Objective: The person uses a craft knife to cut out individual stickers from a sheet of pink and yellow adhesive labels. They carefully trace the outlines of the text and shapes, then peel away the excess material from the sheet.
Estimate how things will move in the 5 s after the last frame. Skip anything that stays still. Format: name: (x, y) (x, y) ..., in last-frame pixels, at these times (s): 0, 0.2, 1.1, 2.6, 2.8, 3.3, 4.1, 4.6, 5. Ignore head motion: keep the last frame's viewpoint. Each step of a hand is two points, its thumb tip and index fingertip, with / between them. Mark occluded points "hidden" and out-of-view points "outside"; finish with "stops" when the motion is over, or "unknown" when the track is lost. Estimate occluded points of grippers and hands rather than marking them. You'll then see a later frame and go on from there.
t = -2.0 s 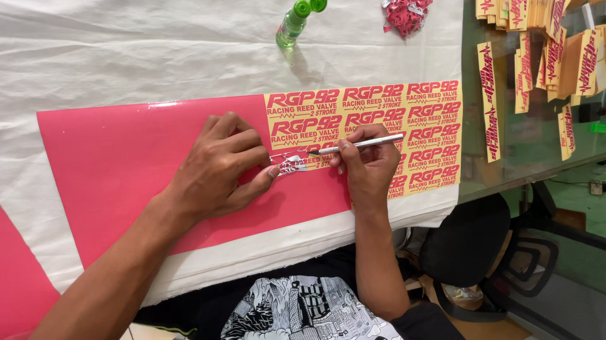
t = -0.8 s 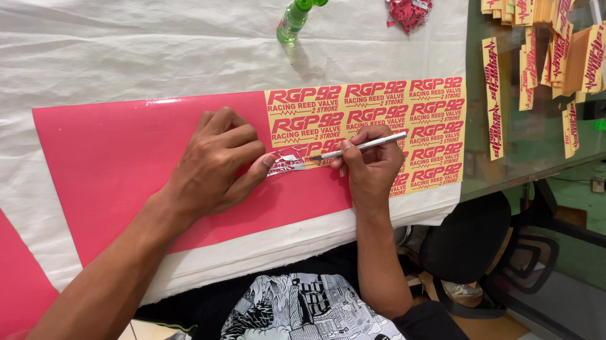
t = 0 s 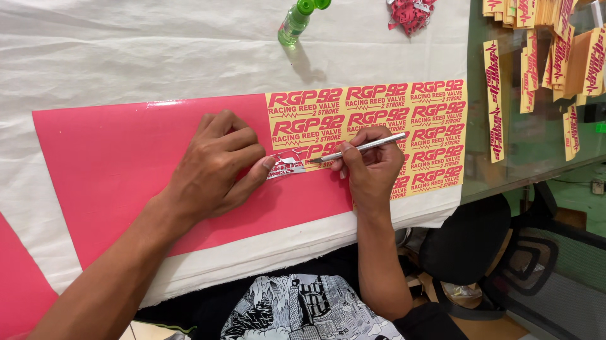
strip of excess pink vinyl: (284, 167) (284, 167) (285, 168) (281, 169) (281, 168) (276, 166) (271, 167) stops
left hand: (270, 157)/(252, 171) (270, 156)/(253, 170) (270, 156)/(251, 170) (268, 153)/(247, 170) (268, 152)/(247, 171) (262, 143)/(241, 167) (258, 140)/(240, 169) (253, 138)/(238, 168) (251, 135)/(236, 167)

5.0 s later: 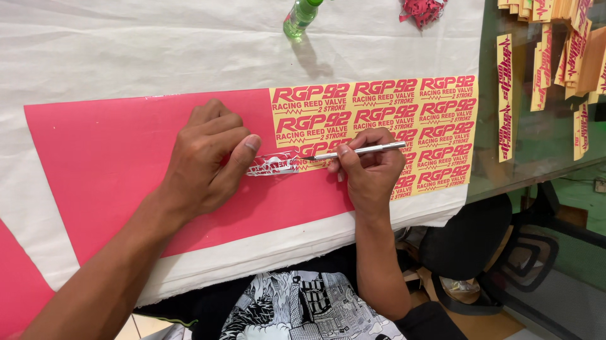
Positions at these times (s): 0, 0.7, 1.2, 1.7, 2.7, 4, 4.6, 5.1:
silver craft knife: (355, 152) (356, 153) (357, 154) (349, 147) (350, 150) (351, 153) (344, 157) (342, 157)
strip of excess pink vinyl: (272, 165) (270, 165) (269, 166) (265, 166) (264, 166) (259, 165) (254, 166) (253, 165)
left hand: (255, 133)/(238, 166) (250, 131)/(237, 166) (246, 130)/(233, 167) (245, 131)/(231, 167) (246, 129)/(230, 165) (247, 140)/(218, 169) (236, 133)/(213, 167) (235, 134)/(212, 167)
right hand: (340, 142)/(353, 146) (342, 143)/(354, 148) (341, 142)/(354, 147) (334, 136)/(345, 142) (333, 142)/(347, 146) (333, 143)/(348, 148) (326, 147)/(341, 152) (325, 148)/(340, 152)

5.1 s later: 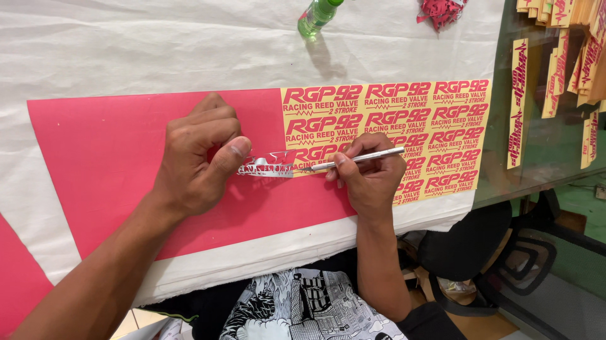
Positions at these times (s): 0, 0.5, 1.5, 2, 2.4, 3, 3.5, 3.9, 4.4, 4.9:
silver craft knife: (353, 160) (354, 159) (354, 160) (351, 161) (353, 161) (353, 160) (350, 159) (348, 161) (354, 157) (338, 160)
left hand: (248, 136)/(223, 168) (249, 136)/(222, 168) (243, 136)/(220, 161) (243, 137)/(222, 162) (244, 138)/(219, 163) (236, 135)/(219, 162) (230, 130)/(214, 158) (226, 129)/(213, 156) (221, 129)/(208, 157) (230, 134)/(212, 161)
right hand: (337, 151)/(351, 155) (336, 151)/(350, 154) (336, 151)/(350, 156) (334, 152)/(347, 157) (336, 152)/(349, 157) (338, 151)/(350, 157) (332, 151)/(346, 156) (332, 153)/(345, 157) (340, 150)/(352, 153) (319, 157)/(333, 158)

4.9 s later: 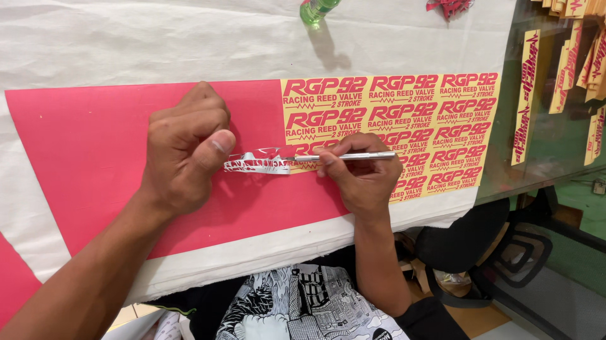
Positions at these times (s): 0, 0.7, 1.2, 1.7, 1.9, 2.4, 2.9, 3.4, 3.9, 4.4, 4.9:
silver craft knife: (341, 157) (355, 152) (376, 145) (385, 172) (363, 200) (358, 207) (533, 132) (483, 11) (516, 29) (470, 19) (454, 24)
strip of excess pink vinyl: (257, 164) (252, 162) (246, 159) (428, 93) (460, 14) outside outside outside outside outside outside
left hand: (227, 130)/(208, 157) (210, 122)/(197, 151) (204, 143)/(212, 156) (429, 74)/(405, 81) outside outside outside outside outside outside outside
right hand: (321, 152)/(336, 154) (341, 144)/(354, 146) (372, 134)/(380, 139) (373, 163)/(380, 167) (353, 191)/(361, 197) (341, 201)/(352, 204) (520, 122)/(522, 124) (481, 6)/(485, 17) (511, 19)/(516, 28) (466, 15)/(472, 22) (453, 16)/(455, 29)

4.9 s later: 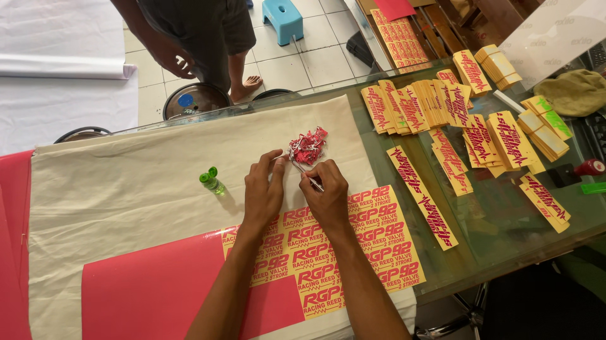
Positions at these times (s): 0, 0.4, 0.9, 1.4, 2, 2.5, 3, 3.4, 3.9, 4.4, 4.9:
silver craft knife: (307, 177) (308, 175) (374, 169) (325, 246) (326, 264) (332, 263) (331, 263) (333, 263) (332, 264) (333, 260) (310, 253)
small green flip-cap bottle: (213, 184) (213, 184) (213, 184) (213, 184) (213, 184) (213, 184) (175, 187) (189, 184) (142, 185) (183, 188) (200, 202)
left hand: (278, 159)/(283, 151) (262, 169)/(272, 164) (152, 314)/(150, 301) (239, 335)/(223, 289) (274, 300)/(259, 243) (254, 268)/(240, 229) (184, 187)/(176, 177) (194, 194)/(191, 173) (146, 183)/(122, 171) (199, 191)/(158, 165) outside/(239, 305)
right hand: (305, 173)/(309, 178) (305, 173)/(309, 175) (366, 169)/(364, 163) (306, 246)/(309, 240) (310, 260)/(315, 258) (318, 259)/(323, 257) (316, 261)/(320, 260) (318, 260)/(322, 258) (319, 260)/(322, 259) (319, 258)/(323, 259) (300, 252)/(293, 246)

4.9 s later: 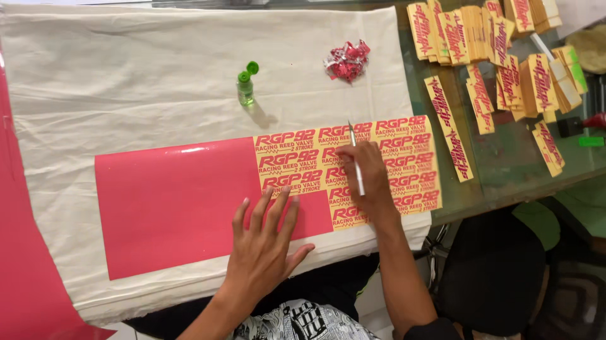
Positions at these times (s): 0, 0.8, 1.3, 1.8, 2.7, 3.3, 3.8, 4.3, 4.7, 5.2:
pink and yellow sticker sheet: (267, 191) (267, 191) (267, 191) (267, 191) (257, 178) stops
left hand: (311, 240)/(293, 195) (352, 249)/(327, 208) (344, 253)/(314, 207) (334, 263)/(299, 218) (306, 203)/(299, 185) (297, 196)/(306, 191) (297, 195)/(306, 191) (297, 195)/(305, 192) (297, 195)/(305, 191) (310, 207)/(318, 195)
right hand: (346, 157)/(340, 151) (328, 172)/(341, 163) (329, 171)/(345, 163) (330, 170)/(341, 159) (343, 165)/(349, 162) (336, 169)/(344, 168) stops

